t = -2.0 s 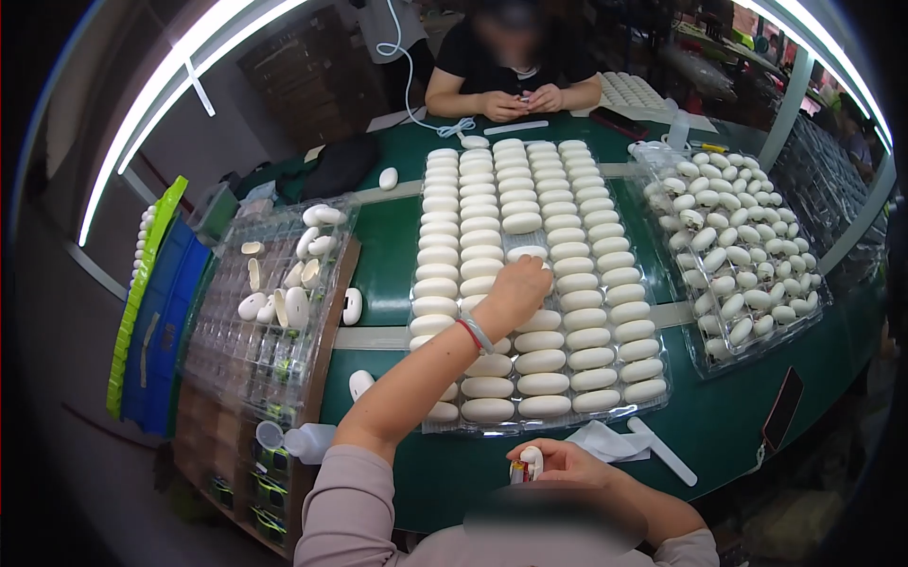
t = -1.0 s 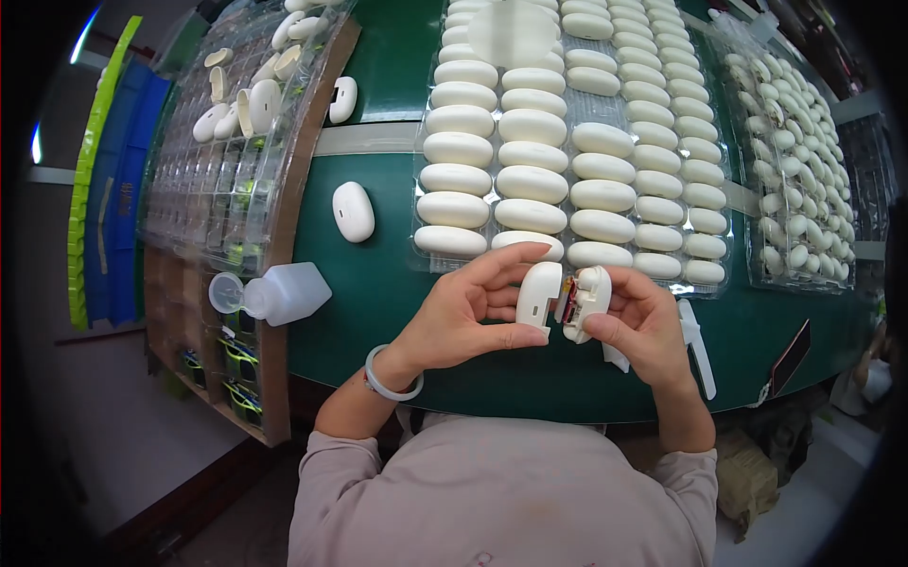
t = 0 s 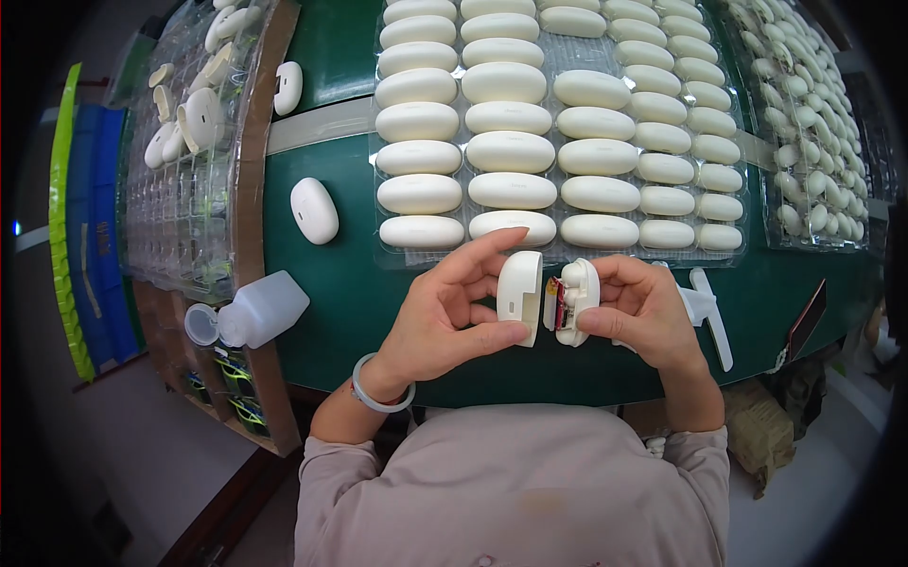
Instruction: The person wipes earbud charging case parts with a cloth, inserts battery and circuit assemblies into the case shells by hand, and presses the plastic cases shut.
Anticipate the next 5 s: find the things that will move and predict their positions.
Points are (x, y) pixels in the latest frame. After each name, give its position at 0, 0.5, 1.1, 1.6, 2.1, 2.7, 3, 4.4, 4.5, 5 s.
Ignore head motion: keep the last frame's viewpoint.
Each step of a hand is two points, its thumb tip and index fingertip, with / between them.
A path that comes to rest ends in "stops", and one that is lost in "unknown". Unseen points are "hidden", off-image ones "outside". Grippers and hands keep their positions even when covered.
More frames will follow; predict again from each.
white earbud case outer shell: (518, 295) (533, 301) (533, 300) (532, 302) (536, 306) (520, 313) (529, 321) (530, 338) (533, 338) (556, 323)
white lidded case insert with battery: (575, 302) (571, 303) (569, 302) (570, 299) (568, 303) (551, 312) (560, 315) (543, 364) (545, 364) (535, 344)
left hand: (531, 335)/(529, 237) (538, 347)/(536, 255) (540, 341)/(537, 256) (543, 339)/(541, 257) (544, 346)/(548, 275) (505, 326)/(527, 283) (529, 345)/(545, 288) (521, 336)/(547, 258) (523, 339)/(553, 264) (531, 374)/(550, 274)
right hand: (579, 322)/(569, 278) (569, 327)/(565, 281) (568, 325)/(567, 278) (569, 326)/(569, 275) (559, 330)/(568, 279) (543, 336)/(553, 289) (551, 338)/(561, 289) (542, 368)/(518, 380) (541, 372)/(521, 382) (566, 337)/(564, 295)

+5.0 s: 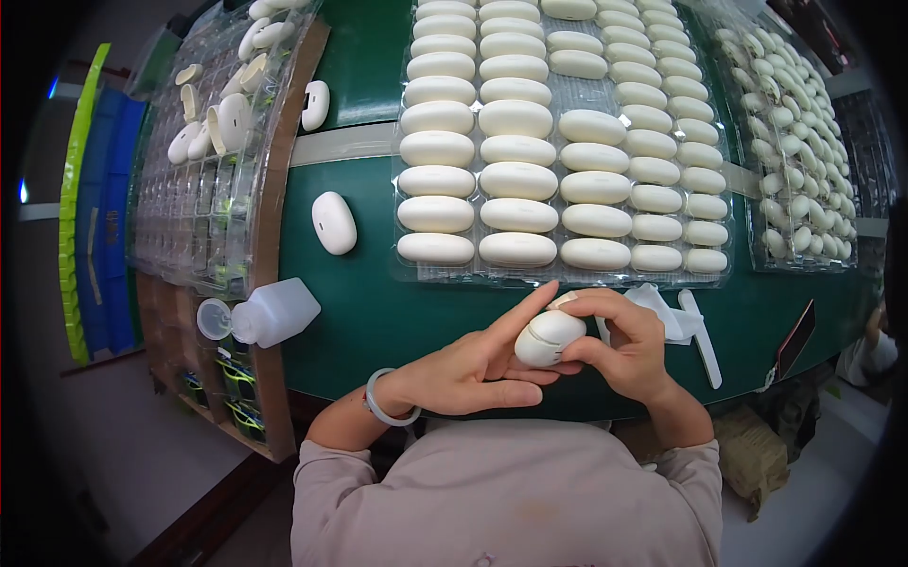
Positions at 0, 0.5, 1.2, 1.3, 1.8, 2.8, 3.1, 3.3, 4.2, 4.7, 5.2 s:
white earbud case outer shell: (556, 330) (548, 351) (562, 361) (562, 361) (545, 375) (587, 330) (572, 333) (575, 332) (541, 346) stops
white lidded case insert with battery: (538, 349) (552, 326) (565, 338) (565, 338) (540, 350) (564, 312) (597, 335) (595, 330) (548, 319) stops
left hand: (535, 372)/(551, 288) (540, 386)/(561, 302) (538, 399)/(561, 313) (537, 400)/(562, 314) (505, 361)/(560, 281) (492, 193)/(556, 202) (553, 222)/(614, 256) (552, 236)/(601, 252) (551, 364)/(541, 265) (547, 363)/(528, 240) (546, 373)/(520, 250)
right hand: (565, 344)/(564, 305) (544, 372)/(571, 307) (554, 378)/(589, 324) (554, 379)/(591, 325) (539, 390)/(554, 333) (644, 197)/(555, 303) (618, 223)/(547, 302) (609, 240)/(543, 286) (569, 327)/(574, 321) (581, 319)/(580, 327) (585, 302)/(584, 336)

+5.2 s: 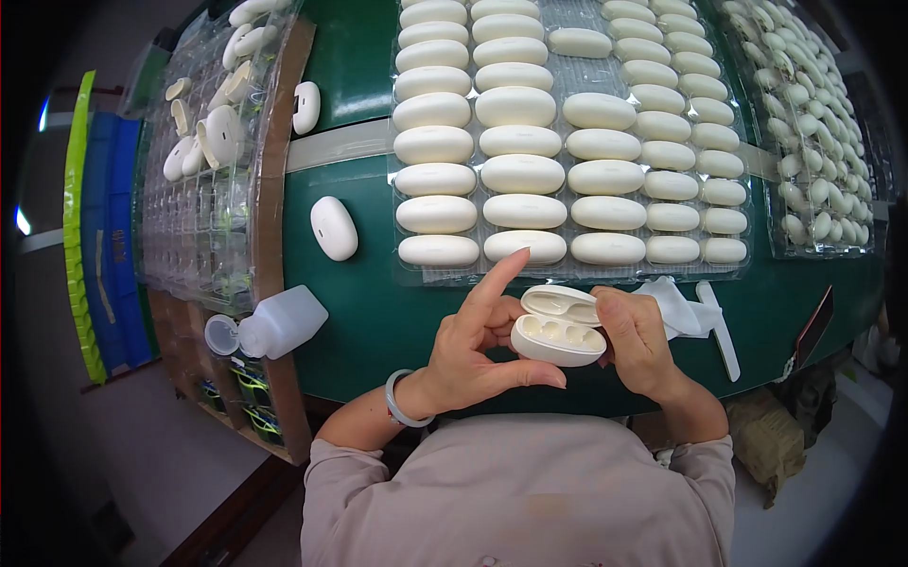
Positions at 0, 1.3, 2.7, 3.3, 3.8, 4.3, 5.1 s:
white earbud case outer shell: (555, 352) (550, 316) (552, 330) (553, 326) (592, 87) stops
white lidded case insert with battery: (560, 319) (548, 278) (558, 315) (555, 353) (593, 78) stops
white lidded case insert with battery: hidden hidden hidden hidden hidden (823, 187) (748, 295)
left hand: (556, 381)/(524, 253) (539, 332)/(539, 295) (530, 342)/(471, 283) (547, 371)/(469, 281) (542, 337)/(546, 302) (549, 319)/(555, 308) (566, 365)/(573, 308)
right hand: (596, 303)/(597, 337) (568, 317)/(574, 288) (566, 393)/(618, 316) (578, 345)/(573, 339) (615, 97)/(606, 66) (816, 197)/(817, 176) (765, 305)/(748, 264)

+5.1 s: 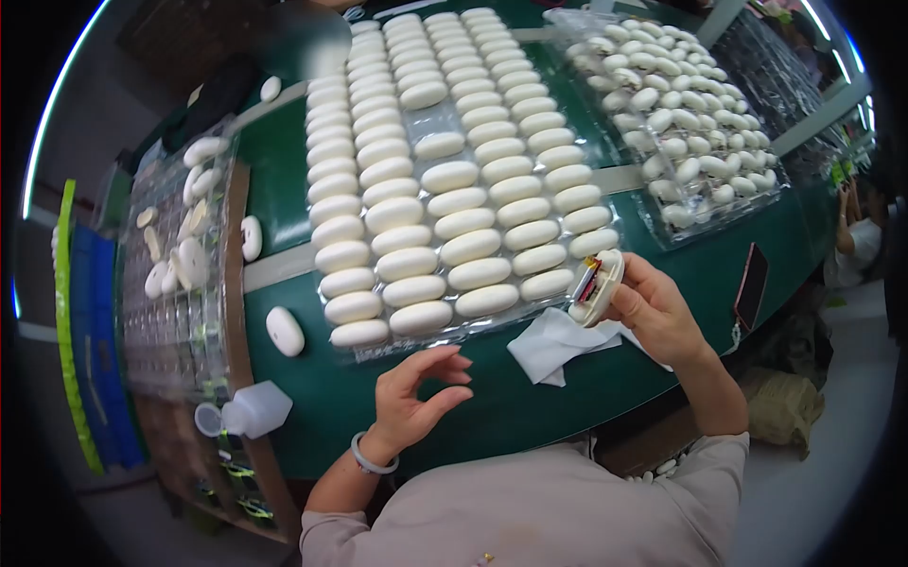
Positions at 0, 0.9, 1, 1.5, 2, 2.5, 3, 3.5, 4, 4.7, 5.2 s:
white lidded case insert with battery: (596, 288) (448, 364) (448, 365) (451, 362) (463, 353) (461, 358) stops
left hand: (466, 392)/(453, 346) (459, 409)/(437, 354) (461, 411)/(440, 355) (457, 404)/(434, 347) (435, 375)/(428, 360) (435, 370)/(429, 358) (433, 370)/(426, 357) (435, 379)/(427, 361) (433, 374)/(421, 355) (435, 379)/(429, 366) (430, 377)/(428, 366)
right hand: (613, 288)/(590, 265) (460, 352)/(433, 351) (460, 353)/(431, 351) (466, 356)/(444, 348) (473, 370)/(473, 338) (463, 385)/(470, 346) (460, 385)/(468, 346) (460, 383)/(468, 342) (468, 383)/(480, 346) (464, 390)/(471, 352) (467, 387)/(473, 352)

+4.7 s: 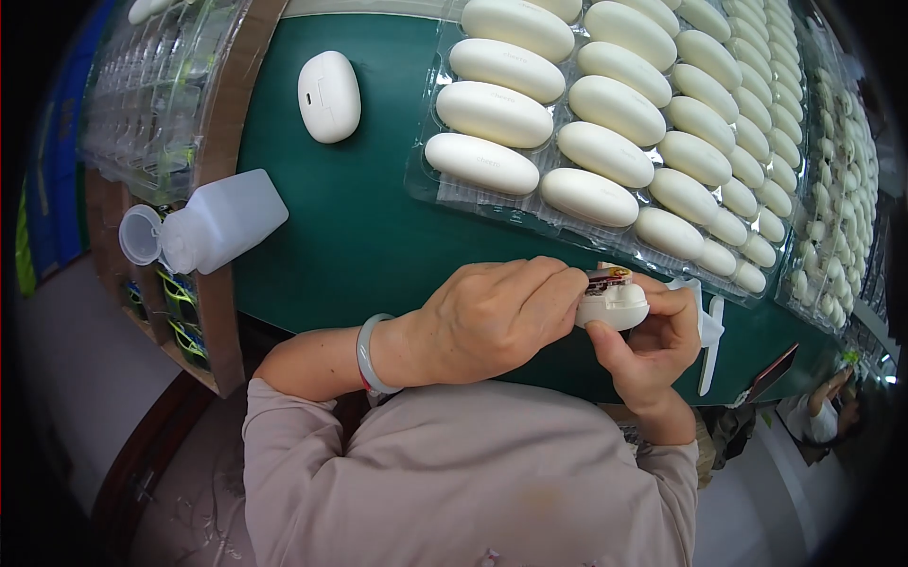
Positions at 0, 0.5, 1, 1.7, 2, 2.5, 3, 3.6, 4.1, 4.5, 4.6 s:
white lidded case insert with battery: (611, 301) (612, 300) (633, 293) (643, 300) (642, 302) (643, 305) (643, 305) (639, 302) stops
left hand: (559, 300)/(575, 287) (555, 293)/(573, 286) (580, 303)/(594, 279) (585, 316)/(605, 300) (581, 320)/(608, 307) (576, 323)/(609, 307) (574, 323)/(610, 312) (577, 318)/(611, 297) (582, 315)/(611, 290) (597, 350)/(617, 247) (597, 351)/(619, 251)
right hand: (583, 333)/(634, 300) (590, 332)/(635, 300) (631, 314)/(651, 282) (639, 328)/(656, 285) (632, 331)/(655, 289) (632, 334)/(655, 298) (631, 335)/(656, 296) (632, 335)/(651, 295) (624, 336)/(652, 298) (669, 308)/(623, 256) (667, 309)/(622, 255)

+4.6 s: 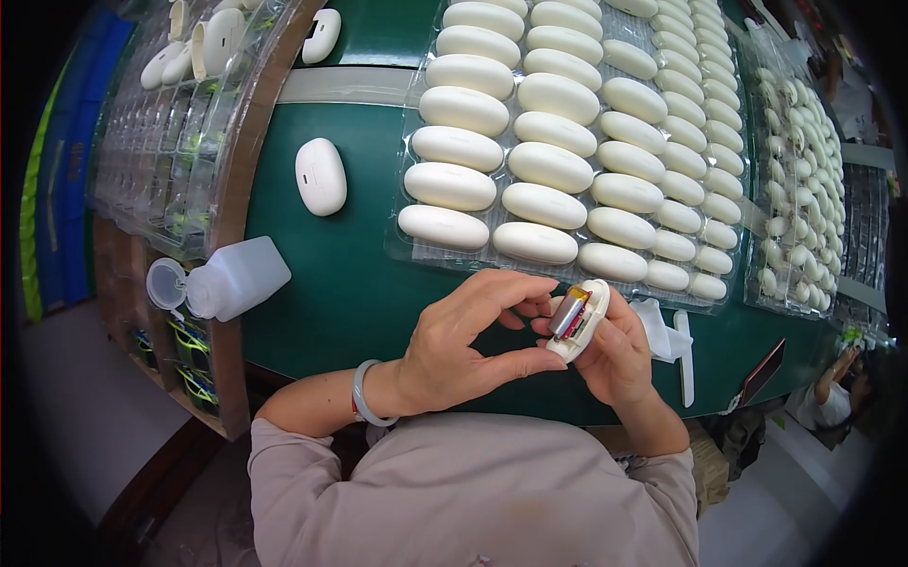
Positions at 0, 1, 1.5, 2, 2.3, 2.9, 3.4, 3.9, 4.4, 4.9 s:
white lidded case insert with battery: (577, 320) (562, 319) (566, 347) (563, 342) (563, 343) (557, 348) (559, 351) (560, 356) (565, 371) (554, 371)
white wiping cloth: (663, 333) (663, 333) (663, 333) (663, 333) (663, 333) (663, 333) (663, 333) (663, 333) (663, 333) (635, 336)
left hand: (550, 366)/(551, 280) (545, 359)/(550, 281) (544, 377)/(568, 299) (550, 389)/(567, 296) (551, 392)/(566, 297) (548, 385)/(568, 307) (547, 387)/(570, 322) (546, 387)/(570, 324) (548, 382)/(580, 331) (549, 370)/(574, 348)
right hand: (607, 323)/(567, 286) (572, 353)/(577, 321) (603, 353)/(590, 346) (606, 320)/(586, 354) (603, 317)/(583, 360) (574, 384)/(579, 342) (591, 433)/(621, 358) (591, 428)/(617, 341) (615, 413)/(640, 378) (642, 353)/(656, 342)

